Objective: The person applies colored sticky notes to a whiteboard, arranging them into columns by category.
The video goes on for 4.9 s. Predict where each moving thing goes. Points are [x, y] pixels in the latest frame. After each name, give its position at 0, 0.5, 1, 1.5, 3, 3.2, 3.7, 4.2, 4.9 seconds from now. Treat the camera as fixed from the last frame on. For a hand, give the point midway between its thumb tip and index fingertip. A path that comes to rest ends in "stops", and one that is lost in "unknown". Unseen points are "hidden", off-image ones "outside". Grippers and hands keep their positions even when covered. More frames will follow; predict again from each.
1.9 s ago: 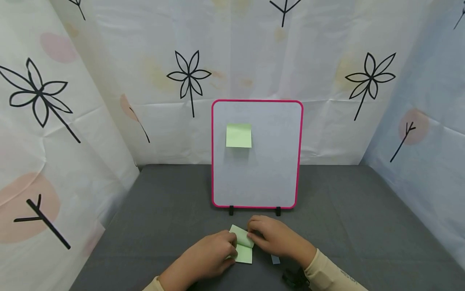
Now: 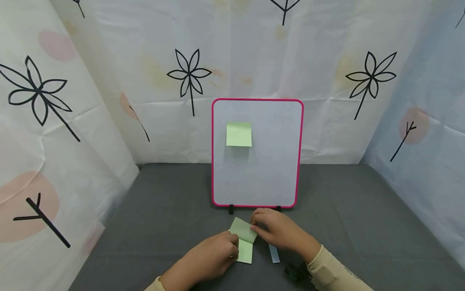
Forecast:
green square sticky note: [243, 230] [244, 228] [245, 227] [245, 225] [247, 219] [245, 214] [238, 183] [234, 165] [235, 163]
left hand: [231, 263] [231, 263] [231, 263] [229, 263] [227, 263] [229, 263] [230, 268] [232, 265] [242, 251]
right hand: [250, 231] [252, 229] [253, 227] [255, 225] [256, 221] [255, 216] [248, 187] [244, 169] [245, 166]

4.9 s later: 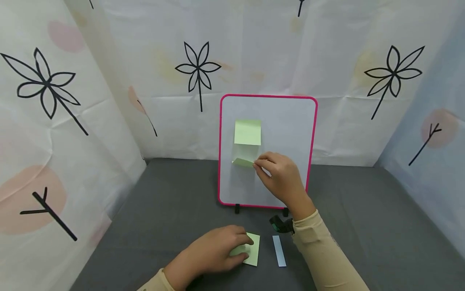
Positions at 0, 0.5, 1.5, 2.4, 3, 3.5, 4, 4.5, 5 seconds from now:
left hand: [248, 253] [257, 221] [239, 170] [238, 175] stops
right hand: [254, 166] [254, 164] [248, 176] [247, 183] [245, 172] [246, 169] [246, 169] [248, 170] [254, 170]

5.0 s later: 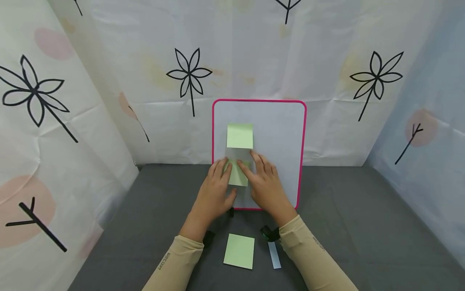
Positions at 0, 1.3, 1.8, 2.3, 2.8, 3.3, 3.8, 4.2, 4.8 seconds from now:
left hand: [232, 178] [235, 178] [234, 177] [231, 176] [230, 176] [236, 179] [232, 177] [233, 178] [249, 191]
right hand: [247, 172] [248, 174] [248, 173] [253, 171] [255, 170] [251, 171] [256, 170] [258, 173] [272, 198]

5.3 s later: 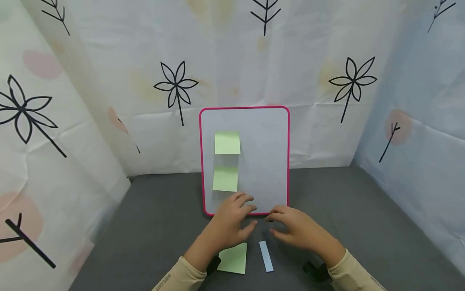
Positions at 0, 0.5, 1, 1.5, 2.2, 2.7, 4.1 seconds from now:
left hand: [256, 219] [264, 244] [261, 254] [262, 260] [263, 262] stops
right hand: [268, 229] [268, 241] [265, 252] [265, 254] stops

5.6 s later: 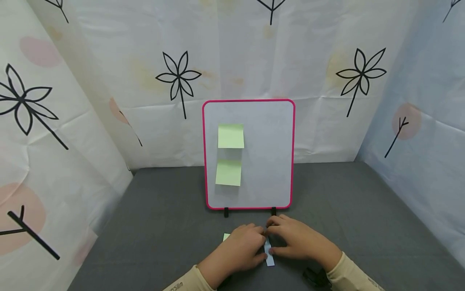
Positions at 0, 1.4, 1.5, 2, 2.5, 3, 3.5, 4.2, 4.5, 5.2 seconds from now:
narrow light blue sticky note: [267, 248] [270, 246] [270, 245] [267, 241] [266, 239] [270, 237] [271, 235] [271, 234] [272, 233] [271, 229]
left hand: [263, 256] [264, 252] [263, 252] [263, 249] [259, 248] [267, 250] [267, 259] [268, 266] stops
right hand: [267, 247] [268, 248] [269, 247] [268, 246] [268, 242] [270, 237] [271, 235] [272, 234] [272, 233] [274, 228]

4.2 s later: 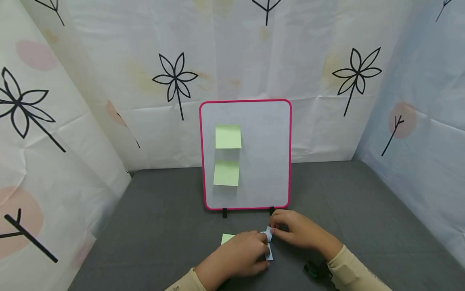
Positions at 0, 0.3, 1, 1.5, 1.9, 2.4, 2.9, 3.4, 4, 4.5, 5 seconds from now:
narrow light blue sticky note: [269, 234] [270, 232] [269, 229] [270, 227] [270, 224] [271, 223] [272, 214] [271, 214] [270, 185] [270, 162] [274, 140]
right hand: [270, 234] [270, 233] [272, 228] [274, 223] [276, 220] [276, 217] [279, 215] [278, 214] [278, 188] [277, 165] [279, 147]

